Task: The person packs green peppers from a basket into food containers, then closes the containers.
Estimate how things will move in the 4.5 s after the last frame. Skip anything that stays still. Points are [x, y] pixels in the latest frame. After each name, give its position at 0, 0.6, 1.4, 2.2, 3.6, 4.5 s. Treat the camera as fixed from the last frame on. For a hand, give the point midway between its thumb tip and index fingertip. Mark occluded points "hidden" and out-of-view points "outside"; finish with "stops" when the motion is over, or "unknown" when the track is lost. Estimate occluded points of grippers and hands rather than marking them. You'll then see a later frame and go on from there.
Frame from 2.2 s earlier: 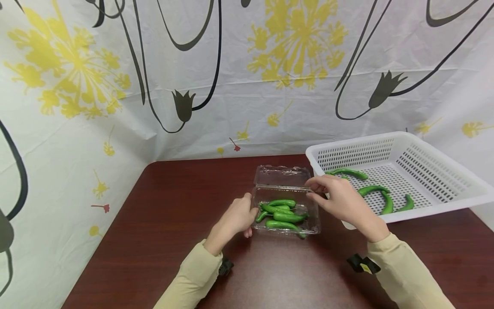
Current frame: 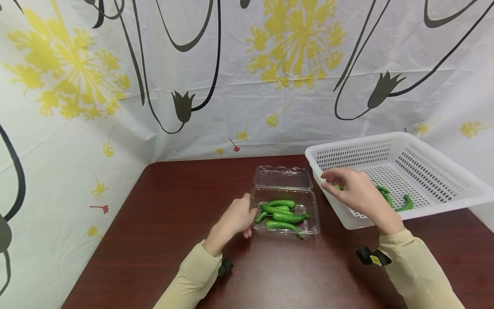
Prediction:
right hand: [327, 182] [330, 181] [332, 184] [337, 183] [348, 185] [353, 188]

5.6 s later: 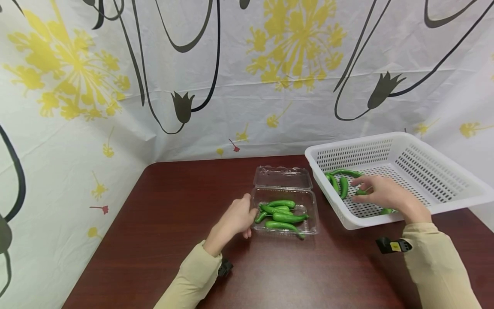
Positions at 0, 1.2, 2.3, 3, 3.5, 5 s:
green pepper: [344, 186] [344, 186] [344, 186] [344, 186] [344, 186] [351, 194]
right hand: [355, 194] [358, 206] [360, 213] [352, 201] [347, 202] [356, 205]

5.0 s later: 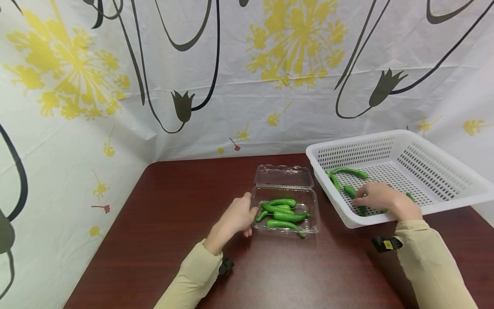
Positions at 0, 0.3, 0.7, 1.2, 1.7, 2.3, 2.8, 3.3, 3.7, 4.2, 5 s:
green pepper: [352, 193] [351, 193] [352, 196] [354, 199] [354, 199] [353, 194] [354, 188] [357, 184] [357, 179] [358, 176] [357, 173]
right hand: [358, 204] [359, 205] [362, 211] [366, 207] [371, 213] [368, 206] [369, 198] [372, 193] [373, 188] [374, 184] [373, 180]

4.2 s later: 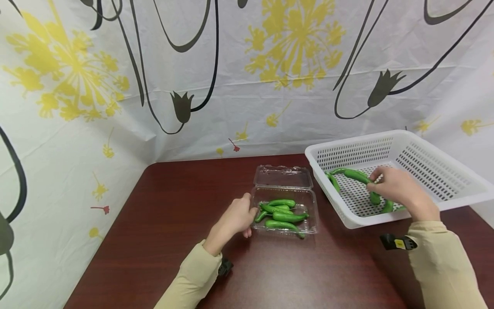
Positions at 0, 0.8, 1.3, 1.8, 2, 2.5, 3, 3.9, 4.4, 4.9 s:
green pepper: [357, 176] [356, 173] [354, 171] [350, 170] [348, 169] [343, 170] [336, 173] [326, 176] [321, 179] [316, 181]
right hand: [373, 185] [372, 180] [371, 177] [367, 176] [366, 177] [361, 178] [355, 179] [344, 181] [339, 184] [333, 186]

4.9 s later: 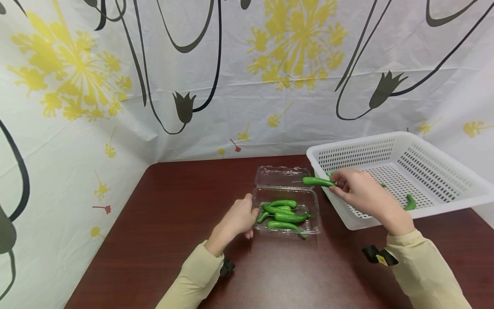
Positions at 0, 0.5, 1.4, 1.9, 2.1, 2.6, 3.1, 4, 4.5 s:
green pepper: [317, 182] [314, 183] [306, 186] [302, 187] [301, 189] [298, 191] [295, 194] [290, 200] [287, 204]
right hand: [335, 187] [333, 188] [323, 189] [319, 192] [318, 193] [316, 194] [312, 197] [306, 202] [302, 206]

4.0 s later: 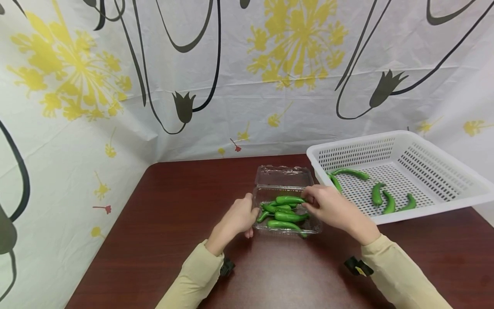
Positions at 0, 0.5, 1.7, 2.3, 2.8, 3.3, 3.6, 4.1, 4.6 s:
green pepper: [290, 200] [287, 204] [282, 209] [282, 209] [281, 208] [283, 207] stops
right hand: [306, 202] [302, 206] [298, 211] stops

